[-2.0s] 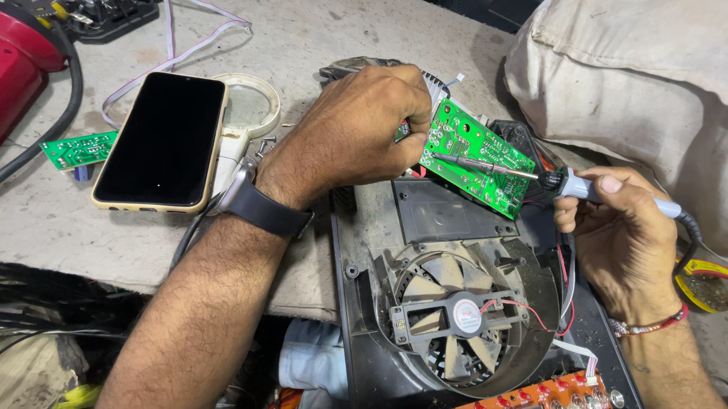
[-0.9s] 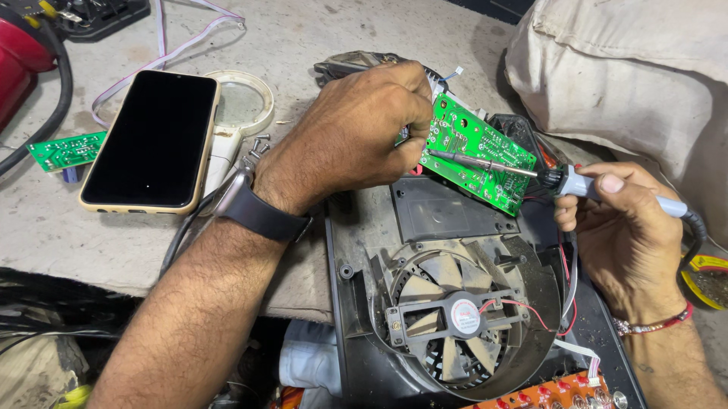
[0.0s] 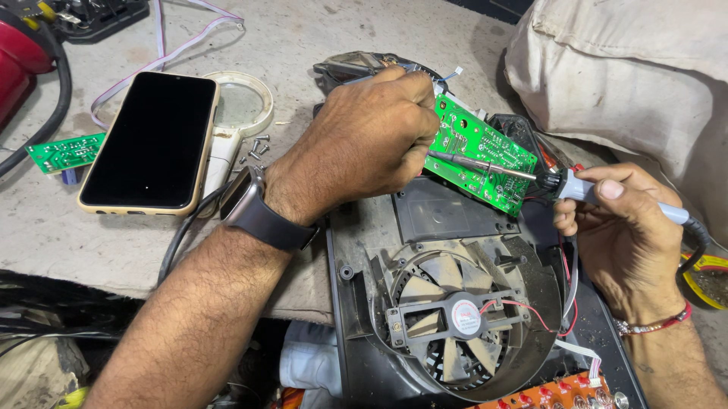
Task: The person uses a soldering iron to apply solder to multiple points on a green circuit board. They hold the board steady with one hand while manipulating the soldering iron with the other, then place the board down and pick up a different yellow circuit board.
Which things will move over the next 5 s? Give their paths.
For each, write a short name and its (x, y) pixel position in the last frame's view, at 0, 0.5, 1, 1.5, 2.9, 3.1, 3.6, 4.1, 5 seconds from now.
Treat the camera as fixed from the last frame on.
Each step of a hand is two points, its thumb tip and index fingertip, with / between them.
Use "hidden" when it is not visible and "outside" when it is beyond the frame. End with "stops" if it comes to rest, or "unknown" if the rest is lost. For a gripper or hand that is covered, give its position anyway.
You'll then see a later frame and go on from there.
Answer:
grey-blue soldering iron: (565, 184) (565, 197) (546, 232) (546, 233) (590, 187) (581, 181) (566, 179) (564, 178) (559, 182)
small green solder wire box: (398, 125) (396, 120) (390, 117) (387, 117) (393, 110) (391, 112) (400, 121) hidden hidden
left hand: (415, 146)/(411, 147) (409, 120)/(406, 121) (403, 115)/(401, 118) (399, 123)/(398, 121) (416, 116)/(412, 107) (412, 113)/(410, 109) (416, 118)/(414, 112) (419, 119)/(425, 108) (420, 132)/(426, 108)
right hand: (608, 194)/(590, 192) (599, 211)/(588, 199) (557, 250)/(564, 229) (558, 251)/(565, 230) (634, 198)/(610, 189) (620, 192)/(598, 182) (607, 186)/(582, 174) (604, 185)/(577, 176) (595, 189)/(576, 178)

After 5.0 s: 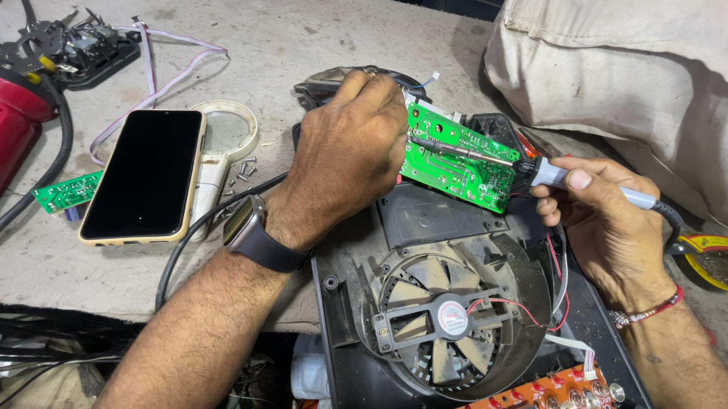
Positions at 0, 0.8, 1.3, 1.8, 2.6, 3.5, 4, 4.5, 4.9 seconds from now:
small green solder wire box: hidden hidden hidden hidden (325, 89) (341, 93) (344, 95) (348, 97) (336, 93)
left hand: (393, 138)/(396, 115) (395, 132)/(396, 125) outside outside (355, 103)/(351, 99) (364, 98)/(361, 91) (365, 100)/(361, 95) (368, 103)/(364, 98) (358, 97)/(356, 93)
right hand: (577, 176)/(558, 166) (577, 176)/(557, 167) (565, 176)/(546, 167) (562, 174)/(543, 167) (571, 170)/(553, 163) (572, 169)/(554, 164) (573, 169)/(555, 165) (572, 169)/(553, 165) (576, 169)/(556, 160)

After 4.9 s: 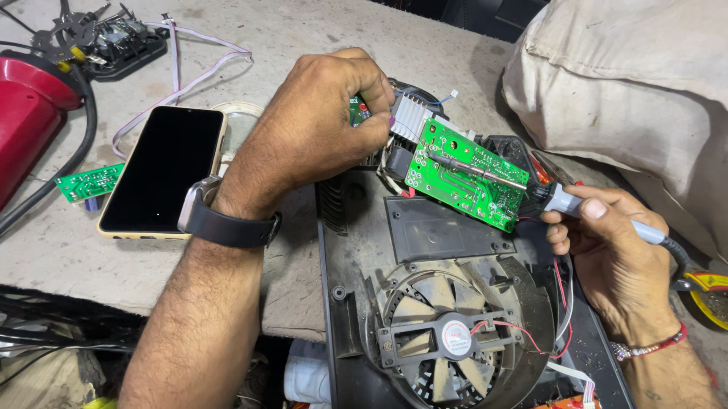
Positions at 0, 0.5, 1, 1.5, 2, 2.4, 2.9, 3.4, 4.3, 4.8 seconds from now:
grey-blue soldering iron: (555, 199) (613, 175) (560, 181) (553, 184) stops
small green solder wire box: (358, 111) (356, 115) (362, 120) (364, 121) (367, 120) (368, 120) (371, 121) (377, 128) (387, 140) (390, 141)
left hand: (380, 117)/(378, 113) (382, 124)/(378, 121) (385, 127)/(383, 123) (384, 126)/(383, 123) (387, 127)/(384, 122) (389, 125)/(386, 121) (390, 128)/(385, 123) (392, 133)/(386, 130) (401, 144)/(394, 141) (406, 143)/(397, 140)
right hand: (593, 205)/(573, 193) (671, 183)/(641, 187) (609, 179)/(578, 181) (595, 183)/(569, 186) (588, 187)/(565, 187) (594, 182)/(566, 188) (594, 179)/(565, 186) (593, 179)/(566, 187) (588, 182)/(563, 188) (588, 185)/(565, 191)

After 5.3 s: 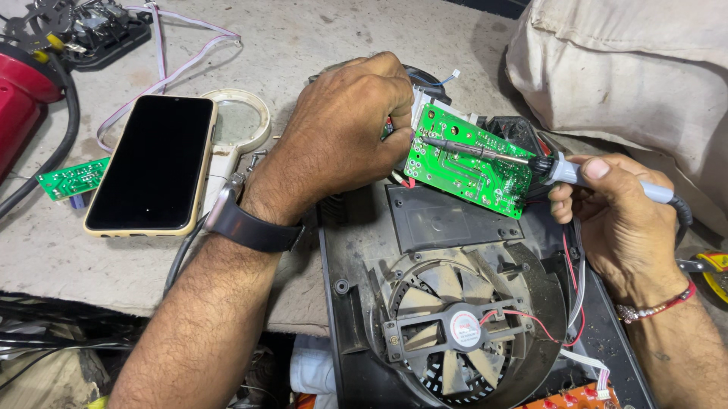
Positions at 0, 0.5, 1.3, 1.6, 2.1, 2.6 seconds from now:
small green solder wire box: (388, 125) (393, 133) (375, 110) stops

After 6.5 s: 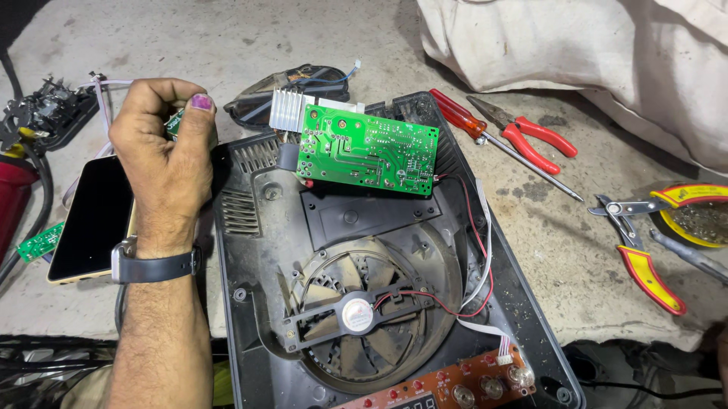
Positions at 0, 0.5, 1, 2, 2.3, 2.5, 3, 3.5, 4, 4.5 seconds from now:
green and yellow circuit board with heatsink: (364, 149) (364, 149) (364, 149) (364, 149) (359, 153) (359, 172) (348, 215) (344, 221) (337, 204) (344, 206)
small green solder wire box: (176, 123) (130, 151) (405, 155) (557, 235) (557, 235) (557, 235) hidden hidden hidden hidden
left hand: (203, 99)/(197, 98) (180, 114)/(153, 98) (468, 188)/(482, 79) (373, 81)/(355, 46) (293, 104)/(279, 90) (269, 149)/(260, 127) (273, 275)/(261, 215) (266, 280)/(243, 232) (276, 261)/(245, 228) (281, 266)/(281, 216)

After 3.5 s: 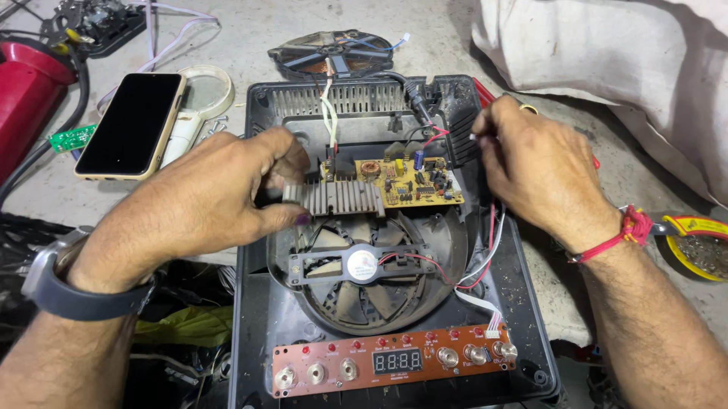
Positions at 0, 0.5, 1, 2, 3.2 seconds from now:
green and yellow circuit board with heatsink: (379, 185) (378, 166) (382, 171) (380, 168) (357, 174)
left hand: (301, 217)/(288, 169) (317, 200)/(297, 162) (316, 209)/(324, 163) (303, 211)/(301, 178) (278, 175)/(283, 150)
right hand: (484, 145)/(490, 132) (474, 159)/(458, 145) (464, 180)/(461, 156) (460, 179)/(457, 161) (483, 179)/(481, 157)

